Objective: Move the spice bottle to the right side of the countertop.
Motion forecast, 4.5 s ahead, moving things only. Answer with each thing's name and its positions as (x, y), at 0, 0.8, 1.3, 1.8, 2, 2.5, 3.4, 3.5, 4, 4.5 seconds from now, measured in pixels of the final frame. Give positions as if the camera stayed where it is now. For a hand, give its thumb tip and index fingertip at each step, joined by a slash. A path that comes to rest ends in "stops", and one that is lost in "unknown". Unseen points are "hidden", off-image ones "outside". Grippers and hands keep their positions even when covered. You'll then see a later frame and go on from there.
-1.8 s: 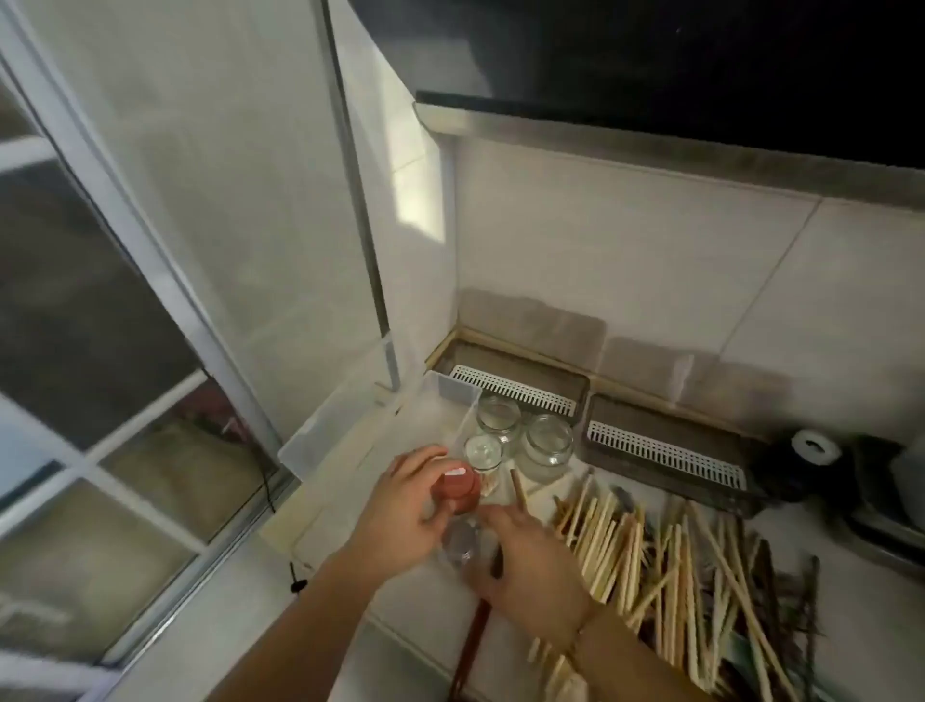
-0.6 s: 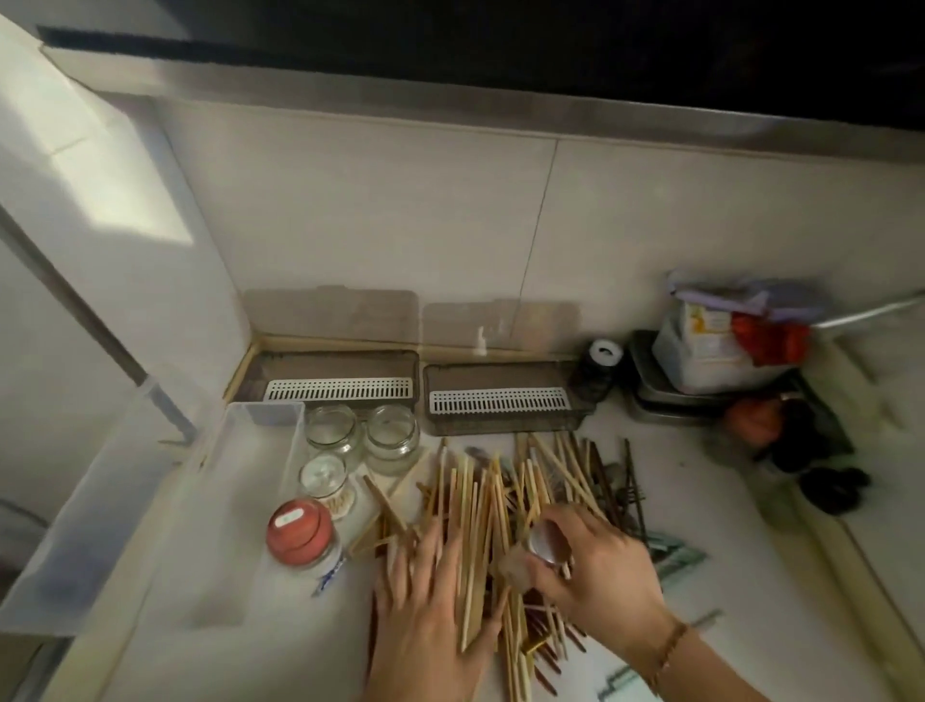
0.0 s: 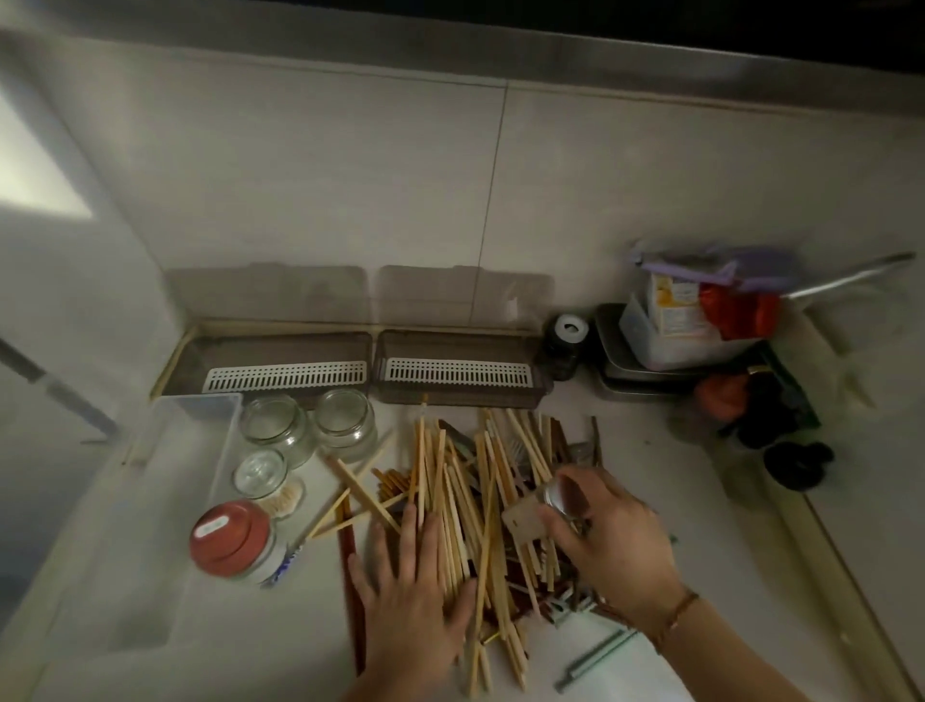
small spice shaker with silver cap: (546, 507) (685, 469) (691, 473) (709, 448) (711, 447) hidden hidden hidden hidden (714, 447)
spice bottle with red lid and white label: (237, 541) (237, 541) (237, 541) (237, 541) (237, 541) (237, 541) (240, 537) (240, 536) (293, 516) (641, 511)
pile of wooden chopsticks and utensils: (470, 528) (499, 516) (465, 511) (452, 509) stops
left hand: (473, 573)/(431, 518) (654, 608)/(663, 541) (629, 614)/(624, 543) (680, 536)/(668, 476) (714, 537)/(694, 462) (625, 471)/(621, 427) (255, 566)/(221, 486) (244, 572)/(216, 484) (284, 557)/(245, 471) (630, 556)/(622, 464)
right hand: (542, 508)/(552, 474) (684, 470)/(698, 441) (689, 479)/(702, 447) (724, 467)/(717, 437) (706, 465)/(717, 437) (672, 438)/(695, 405) (222, 584)/(240, 492) (223, 582)/(239, 493) (283, 569)/(296, 473) (616, 554)/(671, 481)

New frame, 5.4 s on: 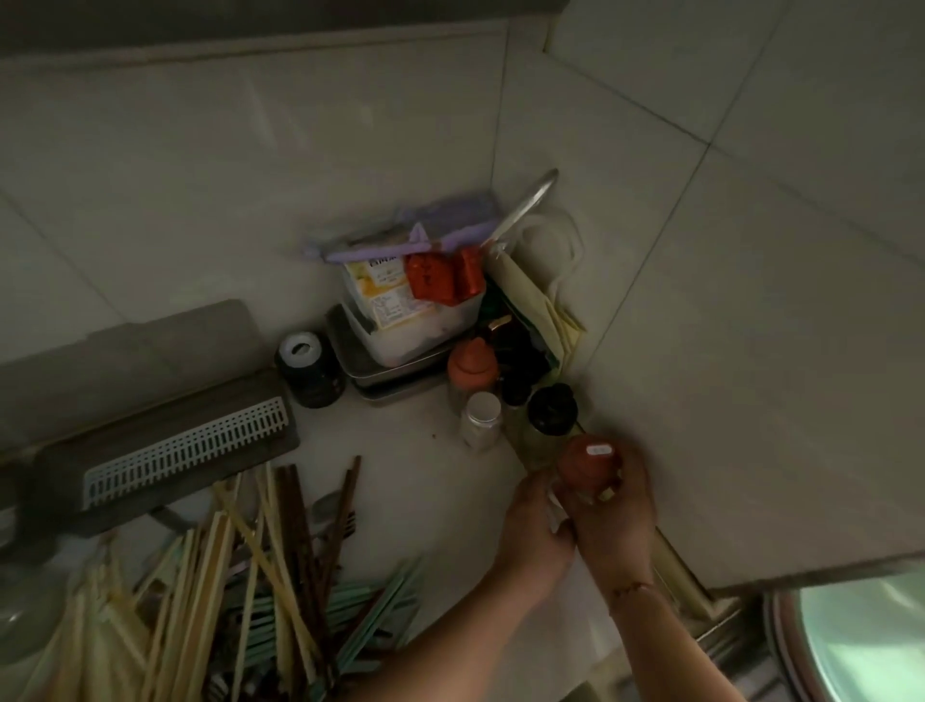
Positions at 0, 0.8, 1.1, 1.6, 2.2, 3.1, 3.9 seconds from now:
small glass spice jar with lid: outside outside outside outside outside (197, 539) (609, 532)
left hand: (572, 522)/(570, 482) (283, 567)/(298, 517) outside outside outside (138, 636)/(77, 560) (567, 573)/(585, 547)
right hand: (554, 482)/(597, 444) (332, 523)/(344, 498) outside outside outside (9, 683)/(47, 536) (570, 550)/(633, 503)

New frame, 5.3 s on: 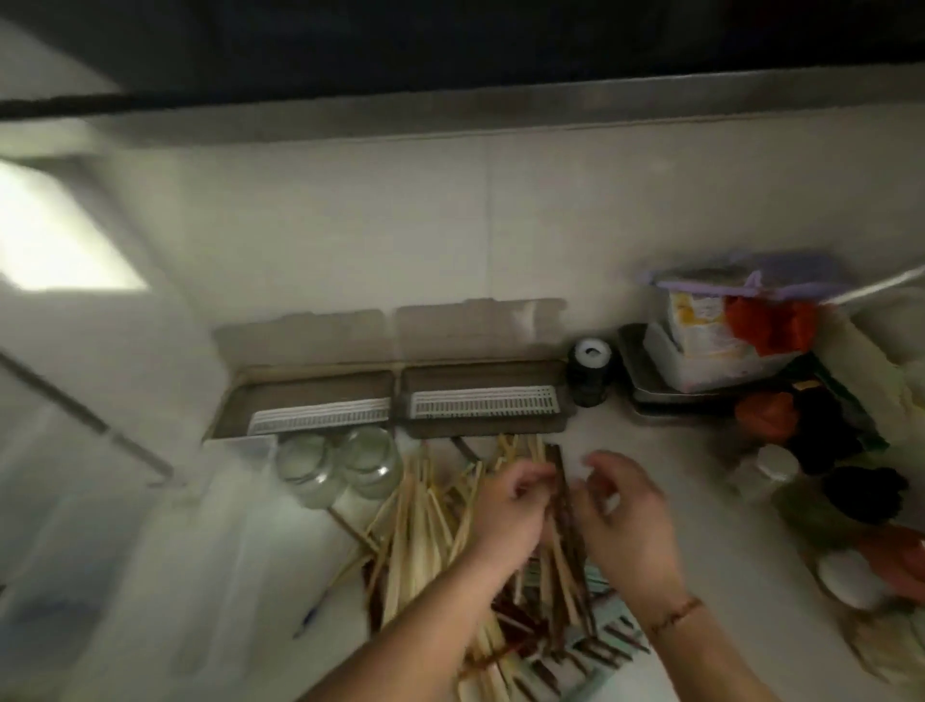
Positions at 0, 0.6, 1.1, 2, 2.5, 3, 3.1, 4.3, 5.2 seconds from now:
empty glass jar: (370, 460) (365, 454) (370, 441) (756, 555) (768, 535) (771, 529) (771, 532) hidden (776, 528)
empty glass jar: (311, 468) (311, 468) (311, 468) (311, 468) (311, 468) (311, 468) (311, 468) (297, 461) (554, 492)
left hand: (547, 485)/(560, 475) (326, 506)/(331, 493) (331, 474)/(322, 439) (772, 613)/(778, 552) (739, 593)/(764, 538) (733, 597)/(752, 552) (699, 581)/(712, 536) (295, 505)/(271, 476) (509, 482)/(521, 481)
right hand: (573, 481)/(578, 461) (341, 486)/(363, 416) (340, 462)/(361, 392) (733, 559)/(783, 520) (771, 569)/(803, 531) (782, 561)/(801, 525) (782, 565)/(807, 526) (278, 484)/(282, 423) (524, 522)/(568, 441)

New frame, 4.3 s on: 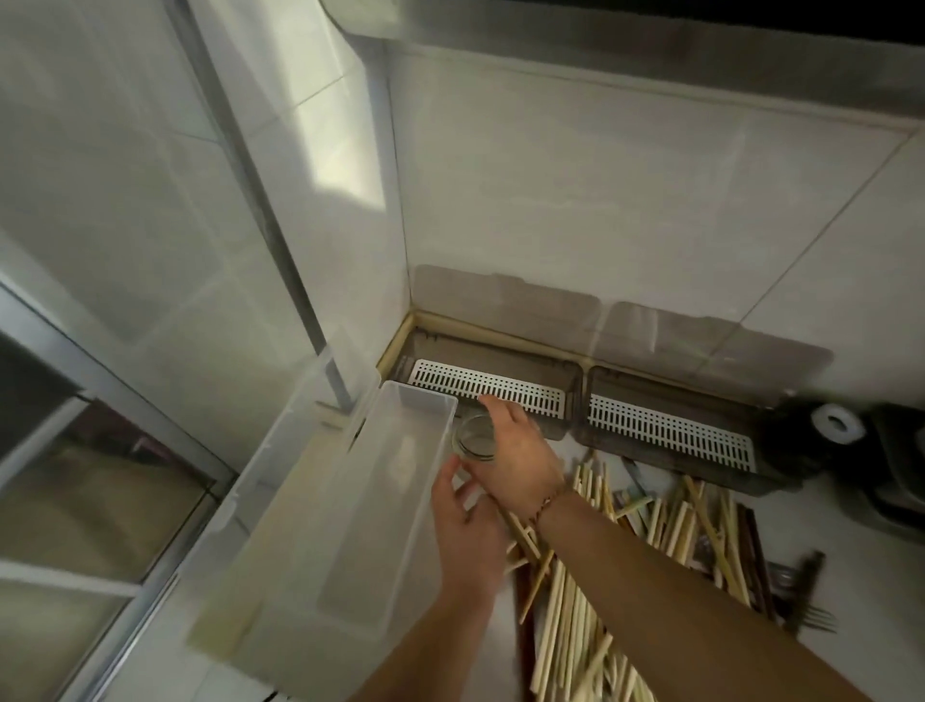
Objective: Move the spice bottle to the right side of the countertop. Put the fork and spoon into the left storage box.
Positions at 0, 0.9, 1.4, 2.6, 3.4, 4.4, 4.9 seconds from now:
empty glass jar: (478, 436) (816, 597) outside outside hidden hidden hidden
pile of wooden chopsticks and utensils: (636, 586) (636, 586) (636, 586) (636, 586) (629, 597) (628, 594) (614, 582)
left hand: (486, 489)/(478, 453) (761, 564)/(769, 565) outside outside outside/(589, 616) (665, 611)/(662, 557) (647, 597)/(650, 541)
right hand: (461, 455)/(477, 392) (796, 630)/(923, 570) outside outside (647, 606)/(660, 542) (696, 630)/(700, 613) (725, 647)/(727, 652)

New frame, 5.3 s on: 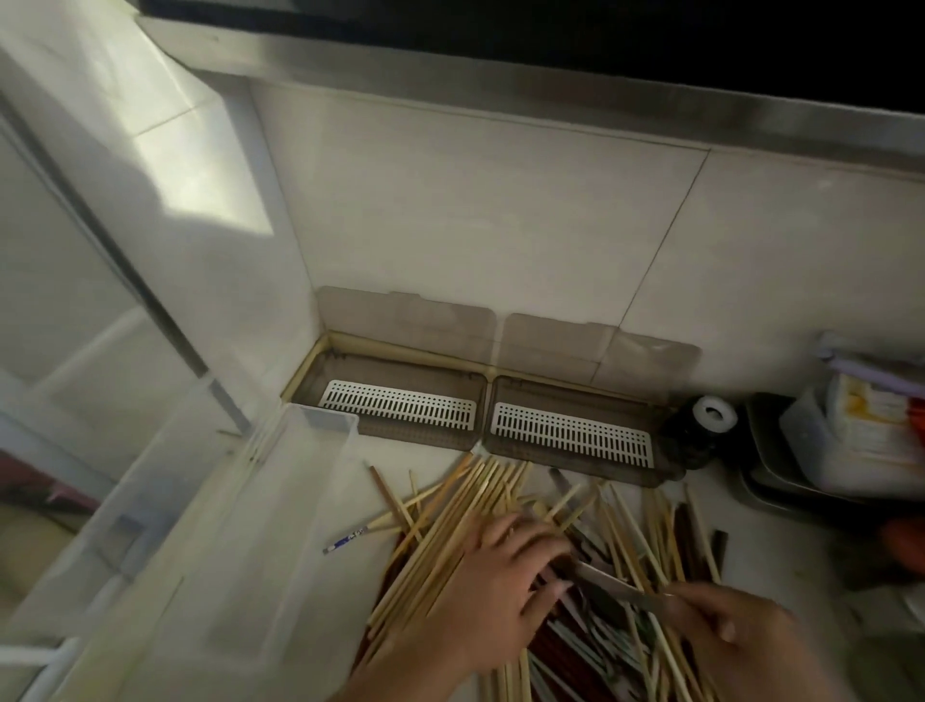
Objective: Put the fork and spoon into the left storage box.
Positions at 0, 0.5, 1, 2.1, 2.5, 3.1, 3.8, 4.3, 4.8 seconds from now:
metal spoon: (614, 586) (465, 456) (387, 420) hidden hidden hidden hidden hidden hidden
metal fork with tapered handle: hidden hidden hidden hidden hidden hidden (554, 564) (392, 367) (394, 407)
pile of wooden chopsticks and utensils: (535, 579) (485, 545) (485, 545) (521, 582) (512, 587) (515, 582) (504, 575) stops
left hand: (570, 578)/(574, 548) (447, 444)/(455, 443) (338, 500)/(336, 442) (521, 597)/(517, 561) (543, 607)/(532, 573) (537, 592)/(532, 562) (521, 531)/(531, 539) (364, 421)/(351, 395) (379, 445)/(362, 411)
right hand: (654, 608)/(653, 610) (494, 479)/(478, 476) (398, 416)/(390, 418) (608, 599)/(606, 581) (583, 650)/(597, 626) (642, 674)/(647, 693) (580, 570)/(567, 557) (409, 386)/(406, 392) (407, 402)/(397, 403)

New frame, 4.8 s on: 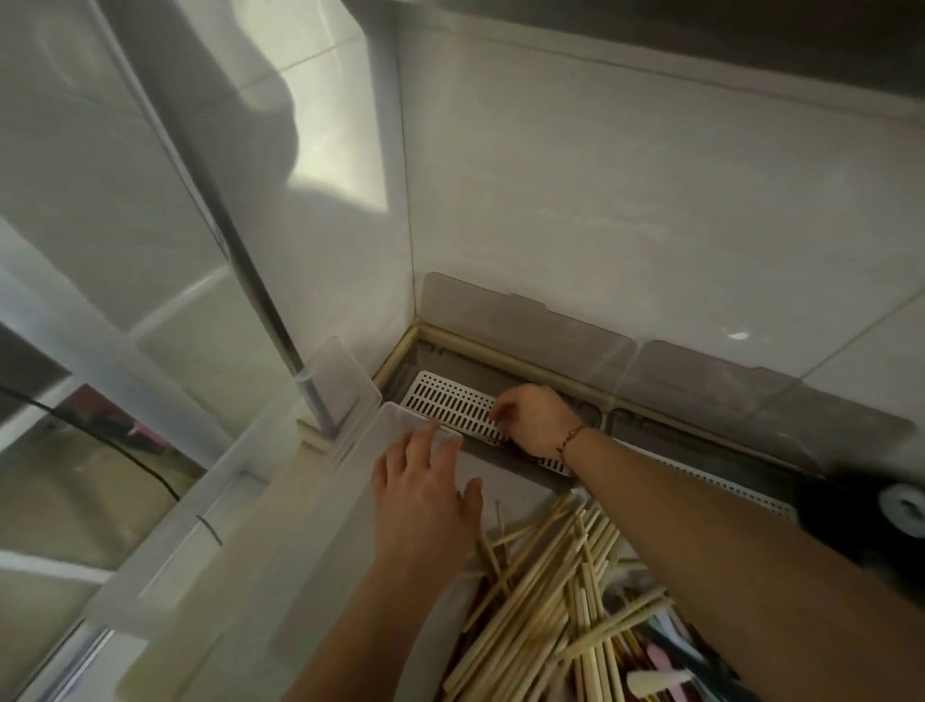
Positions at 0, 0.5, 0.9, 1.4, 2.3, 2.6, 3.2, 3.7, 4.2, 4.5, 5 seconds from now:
metal fork with flat handle: hidden hidden (754, 688) outside (614, 573) (537, 474) (481, 422) (494, 432) stops
left hand: (476, 479)/(459, 433) (666, 681)/(669, 648) outside/(675, 666) outside/(690, 663) (551, 506)/(559, 547) (481, 424)/(493, 458) (458, 427)/(472, 428) (483, 449)/(496, 448) (691, 699)/(691, 665) outside/(678, 675) outside/(677, 670)
right hand: (502, 423)/(489, 421) (735, 675)/(720, 657) outside/(763, 685) (734, 692)/(726, 668) (689, 593)/(661, 560) (563, 483)/(550, 489) (513, 427)/(506, 429) (598, 437)/(587, 432) (780, 671)/(771, 680) (794, 682)/(783, 649) (802, 669)/(790, 663)

